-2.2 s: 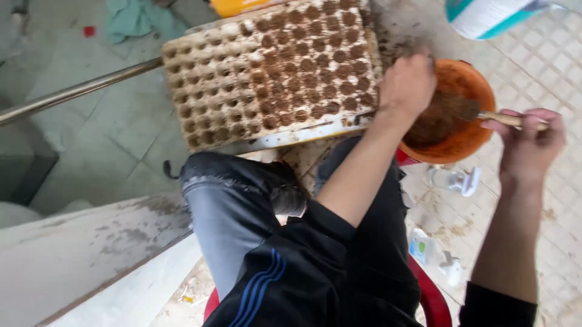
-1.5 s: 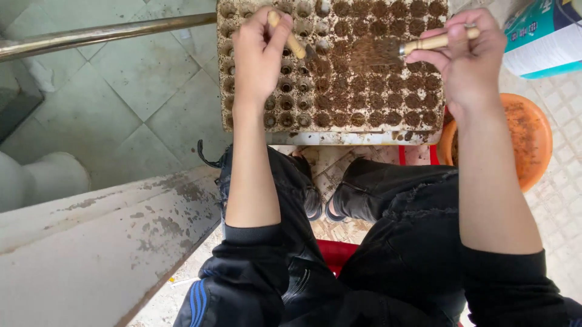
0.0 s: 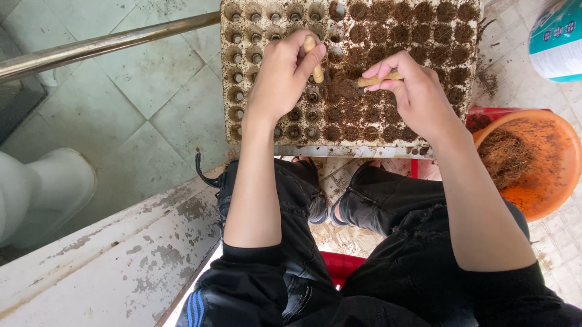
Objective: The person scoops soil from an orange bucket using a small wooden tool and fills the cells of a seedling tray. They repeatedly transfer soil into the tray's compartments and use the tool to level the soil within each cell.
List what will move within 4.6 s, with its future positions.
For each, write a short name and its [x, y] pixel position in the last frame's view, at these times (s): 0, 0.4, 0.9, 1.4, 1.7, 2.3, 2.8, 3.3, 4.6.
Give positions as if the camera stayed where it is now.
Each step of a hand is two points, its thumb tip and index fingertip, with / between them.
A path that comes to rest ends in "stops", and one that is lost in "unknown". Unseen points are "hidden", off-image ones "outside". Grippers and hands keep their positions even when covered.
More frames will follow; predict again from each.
small wooden-handled spade: [366, 83] [369, 78] [364, 84] [359, 85] [363, 86] [358, 86] [378, 75] [379, 75] [373, 67]
left hand: [324, 47]/[312, 66] [321, 49]/[306, 69] [315, 48]/[300, 66] [319, 47]/[310, 67] [323, 52]/[318, 67] [320, 52]/[314, 64] [325, 53]/[312, 71] [323, 58]/[318, 68] [325, 70]/[318, 83]
right hand: [392, 81]/[381, 76] [387, 66]/[389, 62] [382, 69]/[379, 71] [369, 76]/[368, 74] [380, 71]/[375, 75] [369, 76]/[368, 77] [405, 50]/[403, 50] [405, 51]/[403, 49] [402, 51]/[397, 49]

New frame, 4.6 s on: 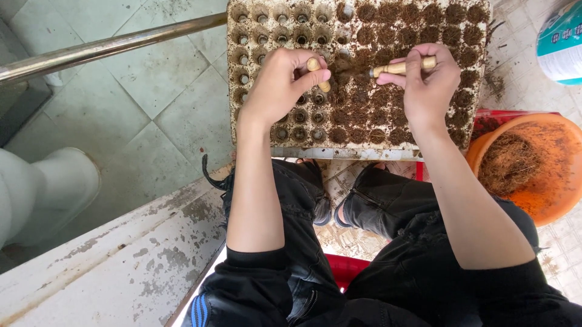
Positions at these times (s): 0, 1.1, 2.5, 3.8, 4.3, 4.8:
small wooden-handled spade: [382, 71] [383, 75] [379, 50] [378, 66] [374, 76] [375, 78]
narrow wooden-handled mini trowel: [323, 84] [323, 84] [318, 48] [331, 63] [326, 70] [330, 80]
left hand: [334, 74]/[327, 87] [332, 73]/[329, 86] [333, 45]/[332, 42] [337, 50]/[336, 60] [328, 50]/[316, 74] [338, 63]/[327, 81]
right hand: [412, 54]/[407, 52] [411, 50]/[410, 52] [396, 44]/[391, 37] [389, 57]/[388, 57] [386, 66]/[382, 67] [388, 66]/[383, 66]

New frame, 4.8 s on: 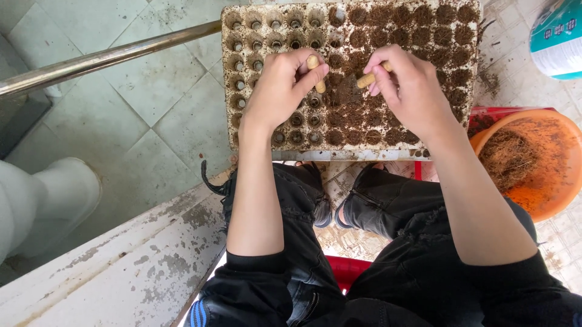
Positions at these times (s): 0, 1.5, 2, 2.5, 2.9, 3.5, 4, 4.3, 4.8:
small wooden-handled spade: [364, 82] outside outside outside outside [512, 117] [373, 92] [368, 87] [379, 92]
narrow wooden-handled mini trowel: [319, 84] [572, 163] outside outside outside [327, 102] [288, 95] [297, 91] [311, 91]
left hand: [327, 68]/[316, 86] [573, 170]/[558, 174] outside/[571, 185] outside outside [316, 78]/[311, 113] [291, 76]/[285, 95] [300, 73]/[292, 94] [313, 73]/[309, 92]
right hand: [375, 69]/[371, 69] outside outside outside outside outside/[578, 121] [404, 77]/[399, 81] [400, 77]/[393, 80] [406, 80]/[397, 85]

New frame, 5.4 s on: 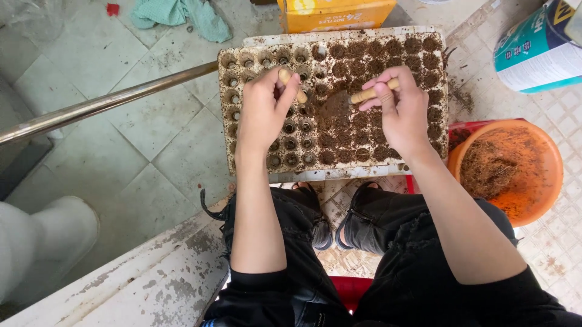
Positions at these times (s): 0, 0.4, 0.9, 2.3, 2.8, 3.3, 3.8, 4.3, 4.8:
small wooden-handled spade: [359, 96] [353, 104] [357, 99] [349, 111] [364, 115] [354, 108] [349, 109] [349, 111] [361, 93]
narrow wooden-handled mini trowel: [299, 94] [304, 99] [311, 108] [317, 104] [314, 103] [315, 101] [313, 104] [311, 102] [306, 79]
left hand: [298, 76]/[299, 97] [304, 79]/[303, 100] [318, 93]/[311, 109] [324, 92]/[317, 106] [323, 93]/[314, 106] [320, 85]/[314, 100] [318, 90]/[311, 104] [316, 86]/[309, 100] [302, 64]/[306, 78]
right hand: [377, 84]/[371, 85] [369, 94]/[365, 99] [368, 92]/[368, 86] [357, 105]/[354, 103] [378, 96]/[375, 93] [367, 97]/[360, 93] [356, 103]/[353, 102] [360, 103]/[352, 104] [368, 87]/[366, 82]

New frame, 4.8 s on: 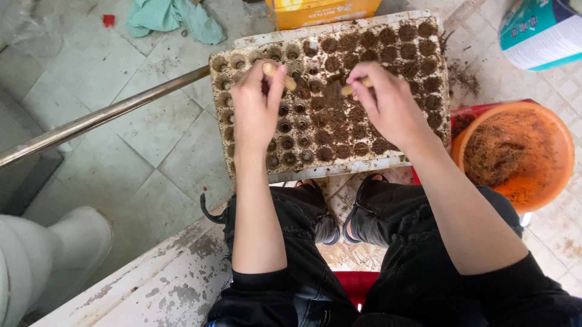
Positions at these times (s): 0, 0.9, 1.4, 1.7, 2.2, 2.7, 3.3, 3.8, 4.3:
small wooden-handled spade: [348, 90] [579, 189] [580, 179] [568, 175] outside outside outside [570, 190] [573, 189]
narrow wooden-handled mini trowel: [288, 82] [552, 176] [523, 159] [544, 167] outside [549, 175] [578, 183] [548, 179] [580, 179]
left hand: [282, 67]/[289, 80] [559, 181]/[548, 182] [526, 165]/[509, 172] [540, 168]/[526, 178] outside [544, 181]/[528, 187] outside/[560, 186] [550, 178]/[531, 186] outside/[558, 192]
right hand: [355, 83]/[352, 79] outside outside outside outside outside outside outside outside

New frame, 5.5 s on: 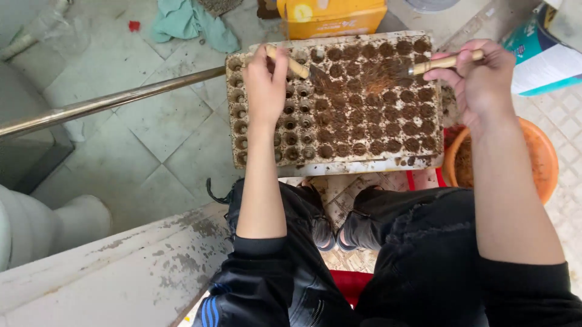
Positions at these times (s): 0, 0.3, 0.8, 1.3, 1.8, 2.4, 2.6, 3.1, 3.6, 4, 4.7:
small wooden-handled spade: [422, 68] [356, 62] [356, 73] [352, 57] [340, 53] [343, 54] [346, 48] [341, 65] [338, 66] [336, 68] [342, 60]
narrow wooden-handled mini trowel: [299, 69] [278, 63] [292, 62] [293, 57] [293, 61] [298, 62] [294, 57] [295, 60] [297, 65] [300, 66] [303, 64]
left hand: [281, 47]/[291, 63] [268, 44]/[272, 58] [288, 47]/[289, 59] [287, 41]/[290, 55] [287, 43]/[289, 60] [295, 49]/[295, 64] [288, 43]/[290, 60] [292, 45]/[291, 60] [298, 51]/[289, 64] [301, 53]/[293, 65] [302, 51]/[299, 64]
right hand: [459, 53]/[458, 55] [384, 48]/[379, 46] [384, 60]/[379, 58] [374, 42]/[374, 41] [353, 51]/[351, 49] [357, 43]/[357, 41] [364, 34]/[363, 34] [348, 57]/[346, 55] [344, 60]/[344, 57] [343, 62]/[342, 58] [355, 47]/[350, 49]

